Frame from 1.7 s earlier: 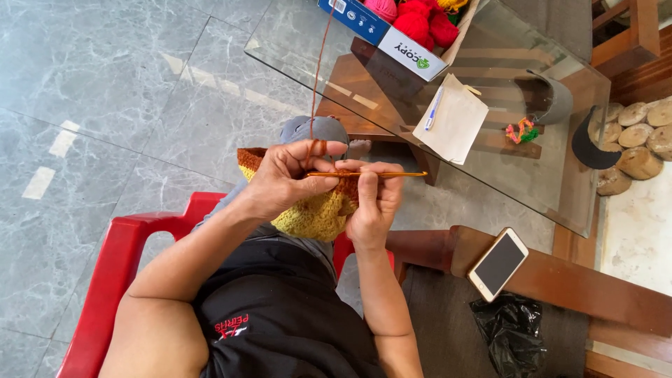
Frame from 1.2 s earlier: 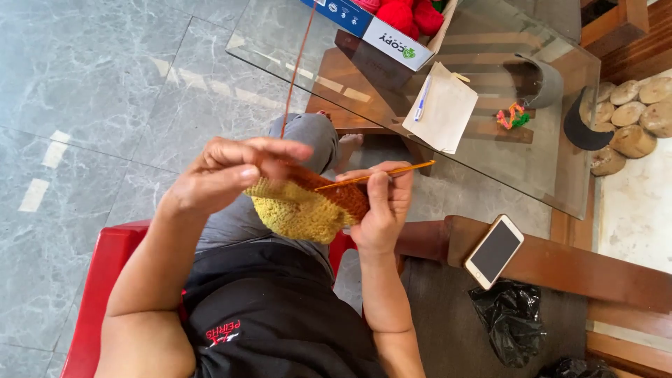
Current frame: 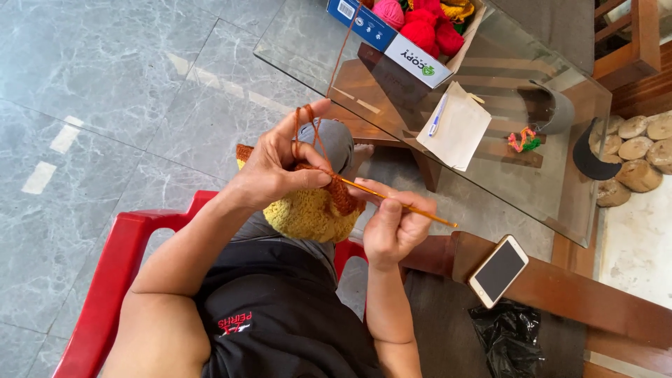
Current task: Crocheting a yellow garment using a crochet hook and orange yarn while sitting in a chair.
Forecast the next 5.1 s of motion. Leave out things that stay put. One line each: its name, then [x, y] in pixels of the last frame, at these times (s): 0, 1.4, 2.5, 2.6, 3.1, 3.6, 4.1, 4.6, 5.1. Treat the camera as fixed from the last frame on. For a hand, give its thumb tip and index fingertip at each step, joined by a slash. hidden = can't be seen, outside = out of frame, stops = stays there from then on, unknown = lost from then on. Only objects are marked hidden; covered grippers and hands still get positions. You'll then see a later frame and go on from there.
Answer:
orange metal crochet hook: [397, 202] [378, 196] [362, 192] [365, 180] [393, 181] [393, 205] [385, 215] [377, 184] [384, 192]
yellow crochet piece with orange edge: [310, 210] [313, 211] [309, 211] [310, 211] [313, 216] [315, 215] [311, 211] [319, 214] [327, 213]
orange yarn strand: [307, 113] [323, 120] [320, 128] [324, 133] [324, 142] [318, 142] [311, 138] [324, 152] [288, 156]
left hand: [332, 183]/[321, 99] [345, 187]/[338, 105] [340, 196]/[341, 126] [342, 198]/[344, 130] [333, 190]/[345, 143] [334, 183]/[340, 143] [326, 180]/[331, 142] [338, 195]/[345, 159] [304, 194]/[291, 198]
right hand: [393, 201]/[393, 199] [372, 195]/[374, 191] [358, 185]/[359, 189] [359, 181]/[362, 183] [402, 180]/[397, 179] [378, 194]/[377, 194] [367, 205]/[373, 206] [376, 180]/[379, 180] [384, 189]/[387, 190]

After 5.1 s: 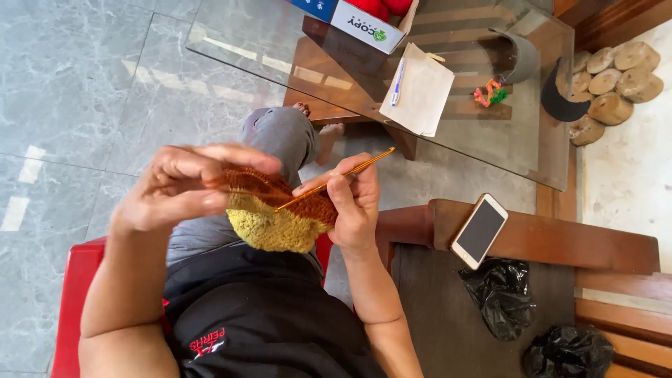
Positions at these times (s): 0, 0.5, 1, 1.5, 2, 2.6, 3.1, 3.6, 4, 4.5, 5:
orange metal crochet hook: [336, 180] [316, 181] [360, 182] [348, 164] [333, 175] [312, 183] [314, 183] [349, 187] [327, 174] [330, 197] [336, 195]
yellow crochet piece with orange edge: [276, 215] [276, 216] [263, 218] [271, 217] [271, 215] [264, 219] [264, 217] [255, 228] [266, 223] [270, 221] [282, 232]
orange yarn strand: [215, 163] [258, 125] [257, 137] [262, 141] [241, 123] [249, 113] [260, 119] [263, 140] [260, 127] [194, 146] [220, 130]
left hand: [242, 201]/[230, 208] [304, 176]/[270, 103] [284, 187]/[284, 136] [283, 180]/[286, 145] [268, 219]/[265, 112] [296, 187]/[252, 92] [295, 190]/[273, 102] [261, 194]/[291, 139] [291, 192]/[279, 113] [227, 175]/[226, 177] [269, 250]/[229, 106]
right hand: [335, 178]/[340, 177] [312, 182]/[317, 178] [358, 180]/[360, 179] [351, 164]/[354, 161] [338, 174]/[341, 174] [307, 188]/[312, 182] [307, 190]/[310, 183] [357, 187]/[356, 183] [326, 173]/[327, 174] [335, 195]/[333, 189] [338, 194]/[335, 189]

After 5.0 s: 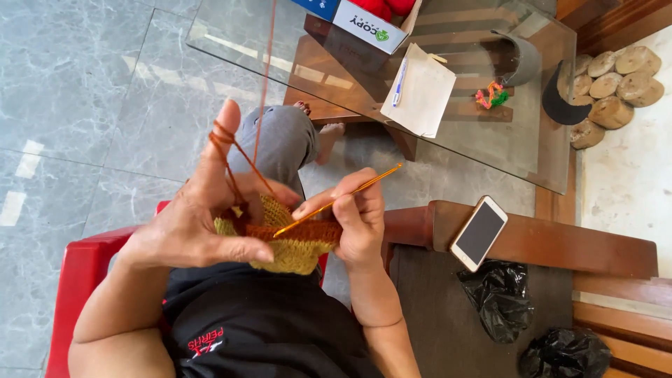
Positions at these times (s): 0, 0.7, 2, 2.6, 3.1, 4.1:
orange metal crochet hook: [338, 201] [332, 178] [343, 210] [318, 206] [324, 202] [341, 190]
yellow crochet piece with orange edge: [284, 237] [262, 232] stops
orange yarn strand: [223, 134] [237, 118] [233, 121] [244, 121] [240, 118] [221, 112]
left hand: [270, 257]/[231, 110] [288, 200]/[245, 99] [273, 192]/[253, 107] [290, 182]/[257, 108] [281, 188]/[258, 105] [294, 186]/[222, 87]
right hand: [340, 200]/[337, 194] [327, 180]/[324, 177] [330, 211]/[336, 209] [302, 194]/[310, 195] [312, 200]/[310, 198] [331, 187]/[338, 182]

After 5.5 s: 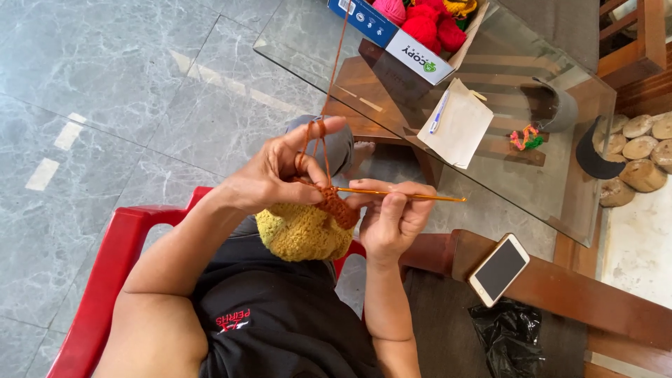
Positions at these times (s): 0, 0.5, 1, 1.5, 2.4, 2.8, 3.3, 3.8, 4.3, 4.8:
orange metal crochet hook: [401, 195] [382, 185] [402, 189] [381, 187] [390, 179] [392, 196] [348, 197] [406, 194] [411, 185] [375, 195]
yellow crochet piece with orange edge: [304, 225] [306, 222] [305, 228] [309, 222] [313, 224] [314, 225] [313, 221] [321, 221] [326, 215] [312, 221]
orange yarn strand: [318, 128] [313, 118] [327, 134] [311, 114] [314, 130] [312, 132] [319, 133] [322, 141] [315, 133] [323, 111]
left hand: [325, 201]/[337, 117] [349, 192]/[334, 94] [332, 204]/[348, 125] [350, 189]/[329, 99] [329, 191]/[334, 124] [328, 186]/[335, 133] [330, 188]/[337, 130] [337, 190]/[347, 145] [332, 172]/[344, 127] [363, 180]/[330, 97]
right hand: [404, 197]/[398, 193] [388, 184]/[382, 183] [406, 189]/[400, 186] [378, 184]/[381, 186] [392, 178]/[387, 176] [383, 194]/[381, 191] [344, 199]/[332, 190] [400, 194]/[395, 194] [414, 185]/[405, 183] [375, 189]/[375, 179]

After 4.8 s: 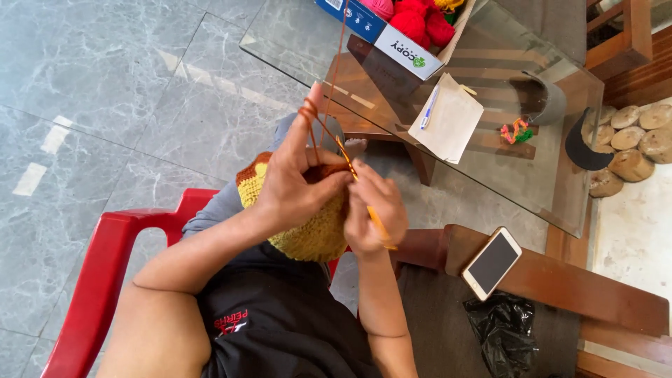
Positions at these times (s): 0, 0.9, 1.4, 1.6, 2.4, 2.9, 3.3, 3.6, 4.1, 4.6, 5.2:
orange metal crochet hook: [364, 193] [387, 190] [361, 186] [393, 209] [384, 181] [427, 187] [410, 184] [393, 198] [393, 196] [361, 190] [390, 176]
yellow crochet piece with orange edge: [301, 220] [300, 224] [300, 223] [299, 222] [298, 225] [324, 219] [315, 226] [306, 224] stops
orange yarn strand: [309, 108] [316, 119] [318, 118] [318, 122] [317, 127] [267, 137] [307, 106] [287, 99] [302, 139] [312, 125] [314, 134]
left hand: [352, 178]/[316, 94] [338, 183]/[339, 114] [337, 183]/[333, 106] [326, 186]/[338, 113] [345, 194]/[347, 124] [308, 174]/[286, 186] [342, 207]/[315, 81] [338, 181]/[292, 74] [317, 144]/[318, 169] [332, 179]/[331, 111] [328, 187]/[337, 130]
right hand: [365, 187]/[364, 177] [384, 186]/[381, 184] [355, 187]/[355, 184] [381, 203]/[380, 201] [383, 183]/[379, 179] [431, 186]/[425, 183] [405, 183]/[400, 182] [382, 193]/[386, 187] [379, 194]/[379, 194] [352, 177]/[352, 177] [388, 176]/[386, 173]

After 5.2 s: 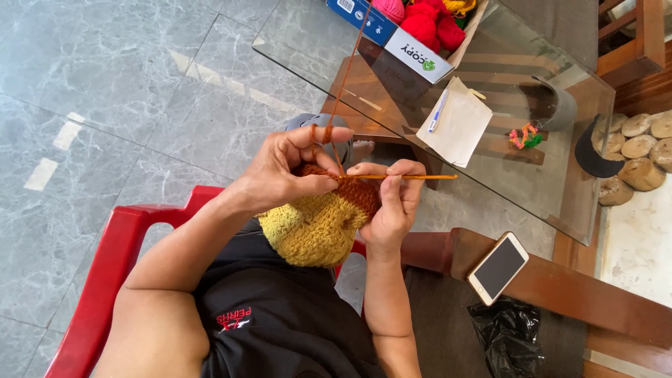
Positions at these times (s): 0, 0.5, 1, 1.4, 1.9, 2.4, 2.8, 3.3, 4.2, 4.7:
orange metal crochet hook: [399, 177] [398, 202] [358, 197] [405, 204] [402, 184] [388, 205] [365, 202] [411, 205] [357, 193] [399, 211]
orange yarn strand: [326, 133] [325, 137] [322, 135] [318, 145] [330, 132] [311, 103] [318, 109] [324, 121] [322, 116] [326, 122]
left hand: [338, 186]/[348, 130] [335, 181]/[348, 140] [336, 179]/[342, 133] [334, 187]/[334, 163] [338, 179]/[353, 135] [354, 187]/[321, 83] [342, 189]/[329, 95] [342, 188]/[345, 117] [345, 186]/[344, 103] [337, 189]/[344, 111]
right hand: [397, 177]/[395, 174] [370, 191]/[372, 188] [350, 190]/[337, 182] [391, 203]/[387, 201] [393, 182]/[391, 180] [374, 193]/[374, 187] [358, 200]/[357, 193] [395, 203]/[392, 200] [349, 184]/[349, 182] [380, 201]/[378, 196]

